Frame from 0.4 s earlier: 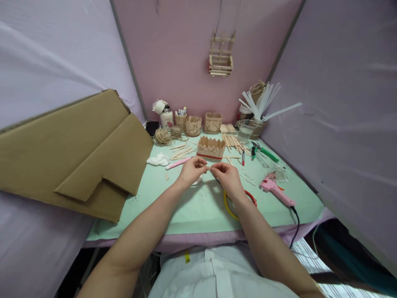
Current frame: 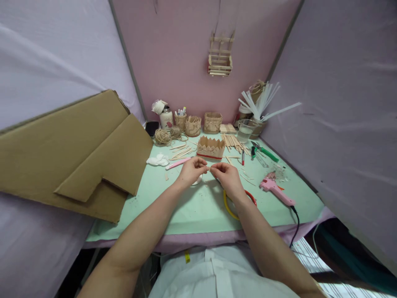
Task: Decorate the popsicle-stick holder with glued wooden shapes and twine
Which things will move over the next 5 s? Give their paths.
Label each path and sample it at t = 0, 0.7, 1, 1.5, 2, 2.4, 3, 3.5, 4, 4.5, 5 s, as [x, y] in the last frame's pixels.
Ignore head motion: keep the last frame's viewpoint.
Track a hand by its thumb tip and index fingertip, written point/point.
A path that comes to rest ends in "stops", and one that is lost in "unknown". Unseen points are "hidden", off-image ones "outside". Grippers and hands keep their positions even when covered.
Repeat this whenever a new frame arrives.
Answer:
small wooden shape: [207, 169] [208, 169] [208, 170] [209, 168] [211, 168] [211, 170] [211, 171] [211, 171] [210, 168] [212, 167] [228, 163]
small wooden shape: [210, 169] [209, 169] [210, 170] [211, 168] [212, 168] [212, 170] [212, 171] [212, 172] [212, 169] [213, 167] [229, 163]
left hand: [210, 168]/[206, 165] [210, 169]/[206, 165] [210, 170]/[206, 166] [211, 168]/[206, 164] [212, 167]/[209, 170] [212, 170]/[210, 172] [213, 170]/[211, 174] [213, 170]/[210, 175] [213, 165]/[209, 169] [215, 166]/[212, 169] [210, 168]/[210, 166]
right hand: [210, 168]/[210, 169] [209, 169]/[210, 170] [210, 169]/[210, 171] [213, 167]/[211, 168] [214, 167]/[213, 172] [213, 169]/[212, 173] [213, 169]/[214, 174] [213, 169]/[213, 175] [212, 168]/[211, 173] [214, 167]/[213, 171] [231, 164]/[229, 168]

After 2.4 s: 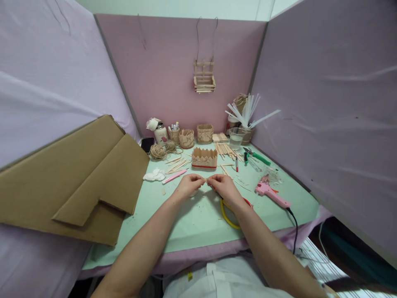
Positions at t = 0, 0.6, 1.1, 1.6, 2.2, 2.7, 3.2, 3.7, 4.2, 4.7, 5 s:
small wooden shape: [205, 180] [206, 181] [206, 182] [205, 179] [206, 178] [221, 172] [220, 161] [218, 152] [211, 152] stops
small wooden shape: [207, 180] [207, 181] [207, 182] [206, 179] [207, 178] [222, 172] [220, 161] [218, 152] [211, 152] stops
right hand: [207, 179]/[207, 183] [207, 180]/[208, 185] [207, 180]/[208, 185] [206, 178]/[206, 183] [207, 177]/[207, 181] [224, 173]/[223, 176] [222, 160]/[220, 163] [219, 154]/[218, 157] [214, 153]/[214, 155] unknown

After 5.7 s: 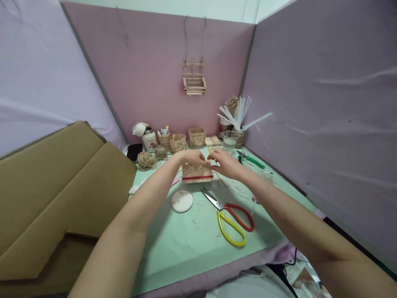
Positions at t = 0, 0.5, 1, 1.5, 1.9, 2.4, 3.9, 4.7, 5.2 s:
pink hot glue gun: [256, 199] [256, 199] [256, 199] [264, 197] [267, 195] [265, 195] [253, 195] [251, 196] [266, 184]
popsicle-stick holder with red stripe: [197, 171] [197, 172] [195, 169] [193, 170] [196, 173] [207, 178] stops
left hand: [208, 166]/[202, 167] [203, 170]/[201, 167] [200, 167]/[198, 164] [198, 168]/[197, 164] [202, 171]/[200, 167] [213, 176]/[213, 170] [215, 179]/[218, 176] [215, 180]/[219, 176] [212, 177]/[217, 171]
right hand: [211, 165]/[208, 161] [210, 165]/[209, 164] [227, 193]/[225, 194] [263, 200]/[266, 194] [268, 196]/[270, 197] [266, 200]/[251, 203] [253, 202]/[244, 207] [250, 202]/[243, 206] [265, 191]/[263, 190]

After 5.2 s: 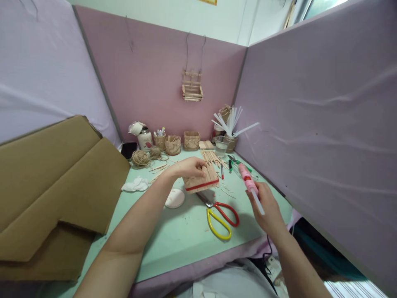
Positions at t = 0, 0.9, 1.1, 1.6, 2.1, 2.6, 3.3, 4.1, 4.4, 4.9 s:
pink hot glue gun: [249, 182] [258, 198] stops
small wooden shape: hidden hidden hidden [215, 191] [218, 184] [207, 171] [207, 171] [209, 172] [209, 172] hidden
small wooden shape: hidden hidden hidden [215, 191] [218, 184] [207, 171] [207, 171] [209, 172] [210, 172] hidden
right hand: [249, 189]/[248, 189] [216, 194]/[214, 196] [217, 193]/[216, 194] [217, 193]/[216, 193] [219, 185]/[218, 184] [210, 173]/[208, 171] [211, 172]/[208, 171] [212, 170]/[216, 162] [212, 171]/[216, 162] [216, 167]/[220, 162]

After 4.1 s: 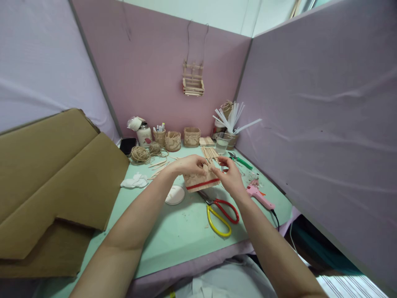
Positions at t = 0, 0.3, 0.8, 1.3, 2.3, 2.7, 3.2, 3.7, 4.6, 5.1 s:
popsicle-stick holder with red stripe: [202, 178] [202, 179] [200, 175] [193, 167] stops
left hand: [204, 173]/[207, 171] [204, 174]/[209, 172] [202, 171]/[207, 168] [196, 167]/[199, 167] [195, 169]/[198, 168] [189, 157]/[190, 154] [166, 170]/[166, 168] [167, 178]/[167, 176] [154, 170]/[155, 181] [151, 178]/[155, 174]
right hand: [213, 167]/[217, 159] [213, 168]/[217, 159] [217, 164]/[221, 159] [216, 173]/[219, 168] [212, 181]/[212, 176] [220, 176]/[221, 170] [216, 178]/[216, 172] [217, 197]/[216, 195] [217, 209]/[215, 203] [215, 212]/[213, 205]

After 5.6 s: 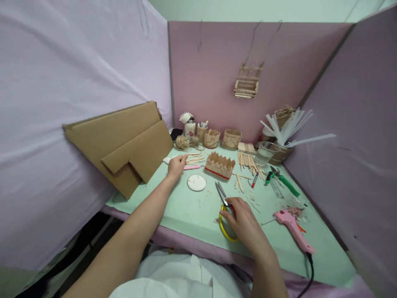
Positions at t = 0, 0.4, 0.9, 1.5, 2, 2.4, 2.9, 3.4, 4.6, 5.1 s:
left hand: [186, 156]/[186, 163] [190, 166]/[195, 157] [199, 170]/[205, 159] [202, 166]/[207, 159] [203, 166]/[207, 160] [203, 165]/[206, 161] [202, 167]/[208, 164] [202, 170]/[211, 166] [203, 163]/[206, 157] [186, 150]/[186, 159]
right hand: [223, 209]/[223, 202] [232, 190]/[232, 185] [234, 185]/[232, 173] [234, 179]/[232, 169] [232, 177]/[232, 170] [232, 177]/[231, 170] [230, 178]/[231, 172] [229, 181]/[231, 178] [241, 177]/[240, 171] [260, 173]/[260, 175]

